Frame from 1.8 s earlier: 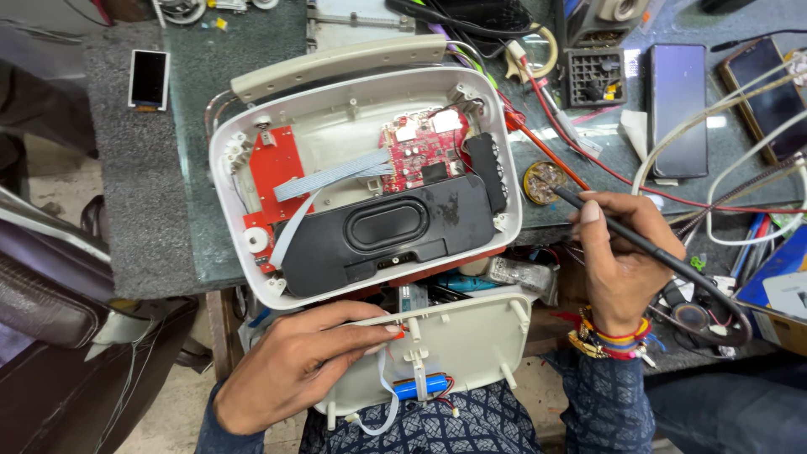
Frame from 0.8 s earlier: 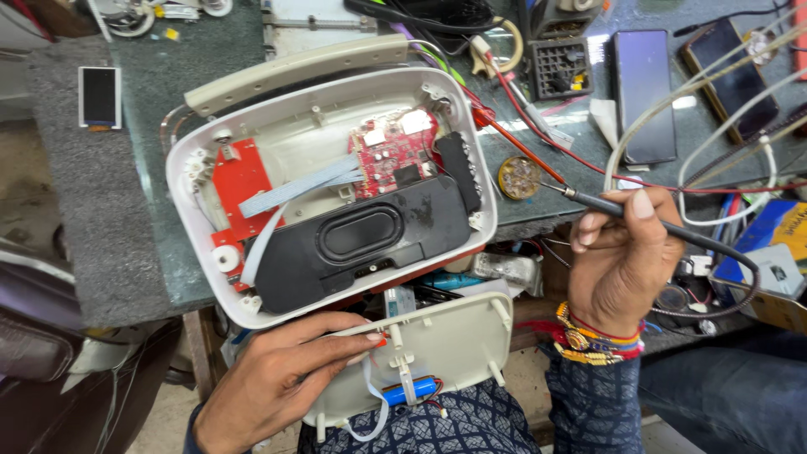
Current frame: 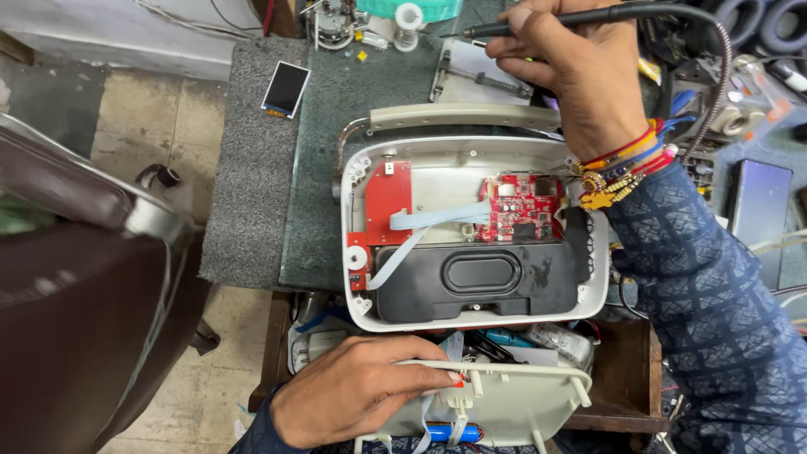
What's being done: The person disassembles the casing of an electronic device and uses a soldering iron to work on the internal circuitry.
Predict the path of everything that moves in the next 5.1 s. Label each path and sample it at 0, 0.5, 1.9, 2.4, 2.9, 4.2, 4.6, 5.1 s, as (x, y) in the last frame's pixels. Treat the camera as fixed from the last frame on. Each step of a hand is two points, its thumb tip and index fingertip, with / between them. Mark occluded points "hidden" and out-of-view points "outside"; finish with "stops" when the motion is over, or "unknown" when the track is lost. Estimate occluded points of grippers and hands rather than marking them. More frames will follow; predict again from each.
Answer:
black soldering iron: (555, 20) (535, 19) (477, 25) hidden hidden hidden hidden hidden
right hand: (523, 14)/(517, 18) (524, 0)/(513, 9) (516, 4)/(507, 3) (517, 2)/(507, 5) (517, 2)/(505, 7) (511, 10)/(497, 15) stops

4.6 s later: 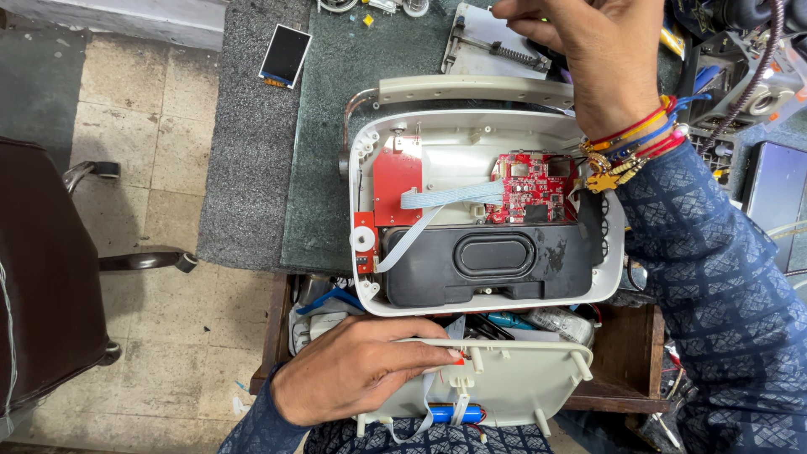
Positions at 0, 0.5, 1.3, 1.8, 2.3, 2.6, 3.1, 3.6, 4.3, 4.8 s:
off-white casing cover with blue battery: (479, 380) (478, 380) (478, 380) (478, 379) (478, 383) (484, 380) (499, 390) (501, 390) (497, 388) (505, 388)
left hand: (426, 374)/(454, 356) (427, 376)/(452, 358) (426, 374)/(451, 356) (425, 373)/(453, 356) (426, 374)/(453, 356) (417, 379)/(449, 362) (425, 394)/(465, 374) (429, 398)/(474, 381) stops

